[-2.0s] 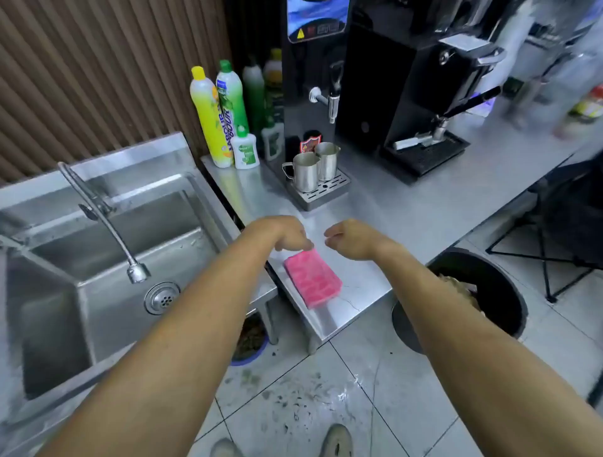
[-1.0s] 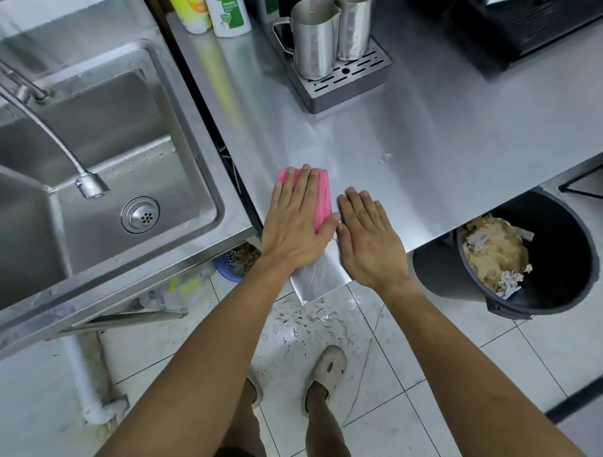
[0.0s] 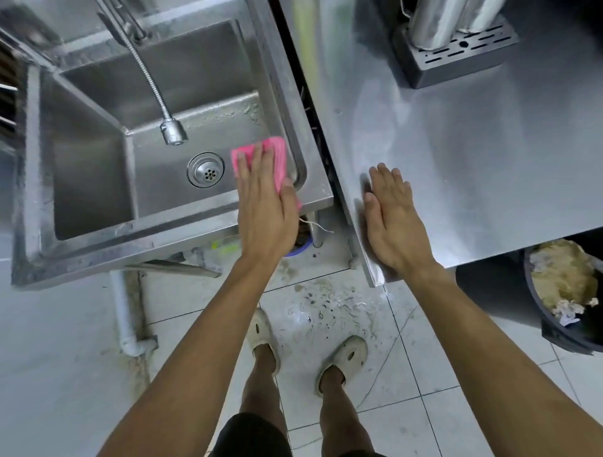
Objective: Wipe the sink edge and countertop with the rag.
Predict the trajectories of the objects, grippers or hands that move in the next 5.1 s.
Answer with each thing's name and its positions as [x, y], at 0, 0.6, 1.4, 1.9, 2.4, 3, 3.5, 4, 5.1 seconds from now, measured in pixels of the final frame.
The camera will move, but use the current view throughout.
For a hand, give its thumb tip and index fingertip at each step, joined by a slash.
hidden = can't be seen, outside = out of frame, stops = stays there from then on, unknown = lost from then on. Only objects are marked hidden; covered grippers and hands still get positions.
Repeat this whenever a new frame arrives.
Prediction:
pink cleaning rag: [263, 170] [227, 195] [147, 227] [151, 224] [130, 227] [149, 223] [61, 244] [45, 252] [13, 206]
left hand: [282, 177]/[264, 146] [249, 197]/[240, 175] [159, 235]/[159, 209] [167, 235]/[165, 205] [153, 231]/[146, 207] [177, 223]/[164, 201] [70, 249]/[70, 229] [40, 264]/[49, 237] [23, 204]/[15, 182]
right hand: [373, 194]/[376, 168] [272, 200]/[272, 173] [258, 201]/[261, 177] [236, 207]/[235, 186] [208, 226]/[201, 201] [204, 228]/[196, 204] [149, 248]/[148, 218] [136, 252]/[133, 222] [68, 257]/[70, 235]

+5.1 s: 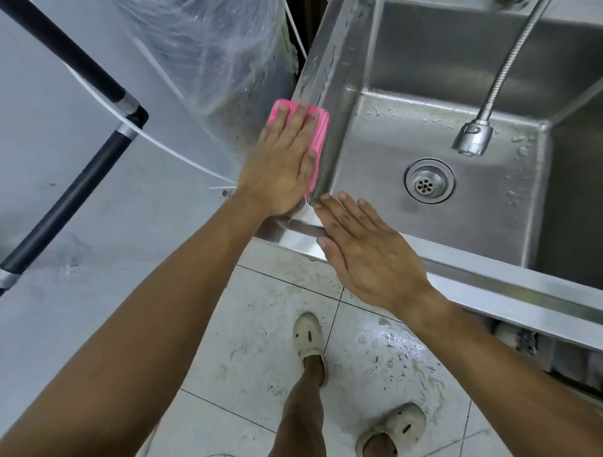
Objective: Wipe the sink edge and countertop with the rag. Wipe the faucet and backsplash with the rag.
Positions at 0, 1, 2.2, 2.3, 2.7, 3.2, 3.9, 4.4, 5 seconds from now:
pink cleaning rag: [297, 141] [317, 92] [327, 24] [331, 17] outside outside outside outside outside
left hand: [311, 146]/[308, 111] [329, 101]/[330, 69] [316, 142]/[309, 111] [320, 129]/[314, 100] [330, 116]/[323, 86] [340, 81]/[334, 54] [340, 80]/[333, 54] [349, 49]/[339, 22] [350, 47]/[340, 14]
right hand: [327, 236]/[326, 203] [344, 207]/[338, 175] [316, 28]/[309, 6] [316, 18]/outside outside outside outside outside [352, 3]/outside

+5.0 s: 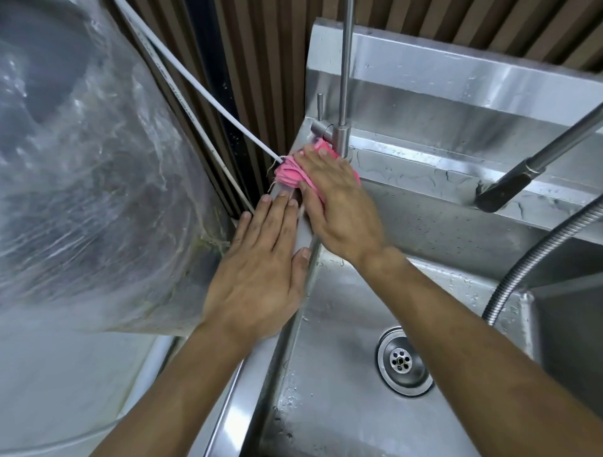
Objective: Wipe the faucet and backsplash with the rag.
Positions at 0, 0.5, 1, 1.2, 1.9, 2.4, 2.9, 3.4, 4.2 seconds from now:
pink cleaning rag: [314, 168] [387, 25] [339, 50] [360, 58] [360, 56] [392, 73] [402, 70] [394, 59] [419, 98]
left hand: [302, 246]/[291, 199] [325, 189]/[316, 154] [328, 186]/[321, 145] [328, 186]/[323, 144] [324, 172]/[317, 136] [325, 174]/[319, 136] stops
right hand: [306, 183]/[301, 152] [376, 47]/outside [341, 91]/[322, 35] [357, 102]/[343, 44] [343, 89]/[337, 34] [370, 92]/[372, 39] [380, 88]/[391, 30] [364, 88]/[370, 30] [437, 80]/[441, 29]

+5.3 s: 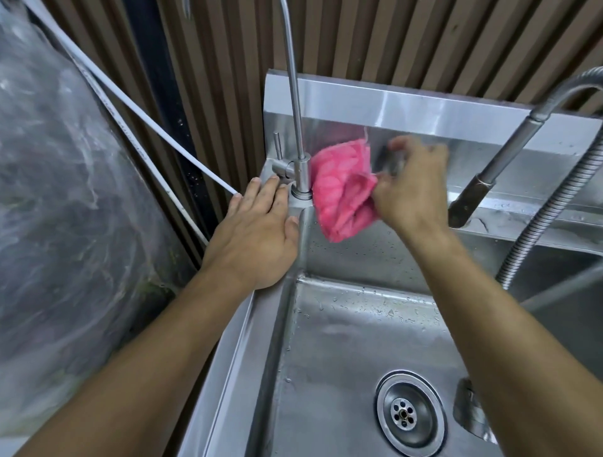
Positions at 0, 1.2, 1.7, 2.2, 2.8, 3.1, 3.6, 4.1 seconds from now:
pink cleaning rag: [345, 189] hidden hidden [304, 156] [367, 179] [386, 192] [380, 187] [407, 191]
left hand: [291, 212]/[282, 178] [291, 217]/[271, 178] [290, 215]/[272, 177] [289, 215]/[271, 177] [292, 218]/[271, 180] [295, 218]/[276, 185] [309, 226]/[301, 200] [355, 194]/[367, 148]

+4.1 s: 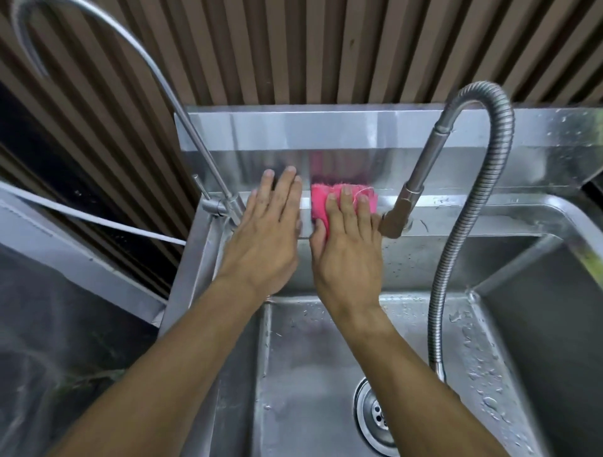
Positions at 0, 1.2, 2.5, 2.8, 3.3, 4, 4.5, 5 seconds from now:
pink cleaning rag: [344, 207] [368, 130] [358, 213] [348, 217] [359, 213] [536, 169] [527, 124] [508, 133]
left hand: [292, 220]/[296, 171] [297, 148]/[285, 95] [298, 152]/[289, 95] [296, 152]/[290, 95] [297, 153]/[293, 96] [371, 149]/[378, 97] [374, 150]/[388, 105] [381, 154]/[396, 104]
right hand: [323, 217]/[334, 196] [338, 150]/[366, 115] [333, 211]/[355, 190] [319, 229]/[328, 203] [334, 217]/[356, 195] [572, 149]/[564, 132] [515, 122]/[532, 88] [450, 144]/[504, 86]

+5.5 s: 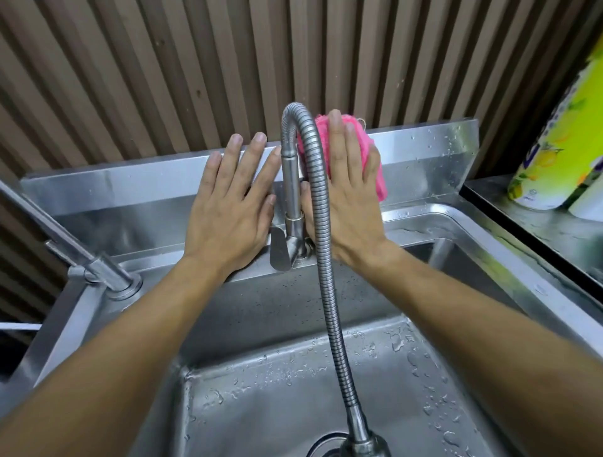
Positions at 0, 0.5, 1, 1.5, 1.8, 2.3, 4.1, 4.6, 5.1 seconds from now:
pink cleaning rag: [344, 155] [350, 155] [396, 154] [439, 151] [425, 147] [368, 159] hidden hidden [321, 222]
left hand: [268, 192]/[270, 145] [274, 186]/[279, 145] [270, 186]/[281, 143] [273, 180]/[284, 139] [275, 179]/[288, 136] [282, 191]/[290, 139] [263, 252]/[245, 161] [263, 261]/[241, 171] [265, 265]/[243, 172]
right hand: [305, 180]/[322, 124] [319, 188]/[326, 134] [373, 149]/[393, 113] [428, 144]/[435, 115] [405, 138]/[422, 113] [328, 165]/[354, 124] unknown

